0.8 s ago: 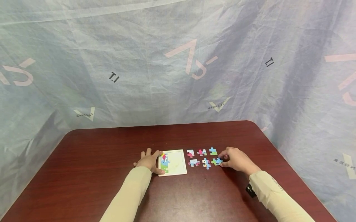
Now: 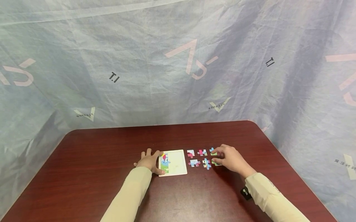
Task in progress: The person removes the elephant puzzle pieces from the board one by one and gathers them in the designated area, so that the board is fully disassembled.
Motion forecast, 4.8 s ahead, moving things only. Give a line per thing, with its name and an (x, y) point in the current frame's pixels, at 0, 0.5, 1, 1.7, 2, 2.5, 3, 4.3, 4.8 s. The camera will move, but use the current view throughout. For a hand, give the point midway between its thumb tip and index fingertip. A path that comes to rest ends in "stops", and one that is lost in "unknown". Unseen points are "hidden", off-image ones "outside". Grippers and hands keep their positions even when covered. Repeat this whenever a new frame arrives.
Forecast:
right hand: (214, 157) (204, 156) (195, 156) (184, 157) (179, 157) (172, 159) (169, 159) (171, 158) (174, 157)

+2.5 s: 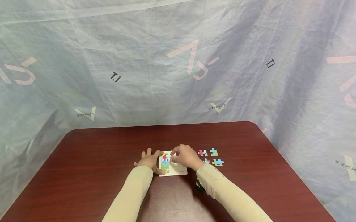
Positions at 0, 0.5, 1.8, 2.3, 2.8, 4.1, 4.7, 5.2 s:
yellow and pink puzzle piece: (165, 157) (165, 157) (167, 157) (170, 157) (174, 159) stops

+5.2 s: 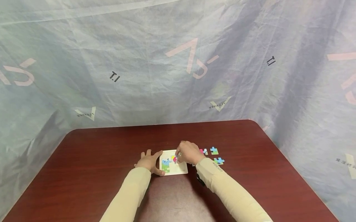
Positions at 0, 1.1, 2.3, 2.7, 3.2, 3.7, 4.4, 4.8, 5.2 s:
yellow and pink puzzle piece: (175, 159) (182, 157) (196, 172) stops
right hand: (179, 160) (186, 158) (201, 173) (201, 173) (199, 165) (189, 161) (181, 158) (175, 159) (171, 160)

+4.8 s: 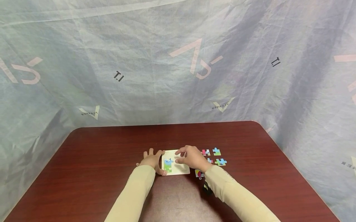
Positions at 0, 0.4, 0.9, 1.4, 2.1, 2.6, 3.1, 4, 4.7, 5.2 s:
light blue puzzle piece: (168, 162) (168, 162) (167, 162) (168, 162) (168, 162) (168, 162) (168, 161) (175, 162) (177, 163) (179, 161)
right hand: (177, 159) (173, 160) (171, 162) (172, 163) (172, 164) (172, 165) (172, 163) (179, 163) (181, 164) (183, 162)

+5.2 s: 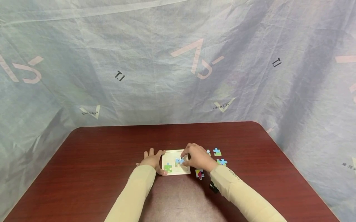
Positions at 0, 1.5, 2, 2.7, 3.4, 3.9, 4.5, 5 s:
light blue puzzle piece: (180, 162) (206, 165) (212, 170) (214, 175) stops
right hand: (183, 162) (209, 165) (215, 171) (217, 176) (212, 169) (199, 166) (187, 164) (179, 165)

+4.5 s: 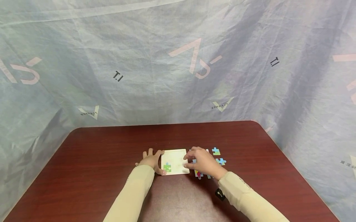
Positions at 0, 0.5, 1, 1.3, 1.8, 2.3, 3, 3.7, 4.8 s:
green corner puzzle piece: (167, 168) (167, 168) (167, 168) (167, 167) (167, 167) (167, 168) (167, 167) (172, 164) (177, 163)
right hand: (186, 164) (178, 165) (172, 169) (171, 169) (172, 169) (173, 168) (172, 168) (178, 164) (181, 165)

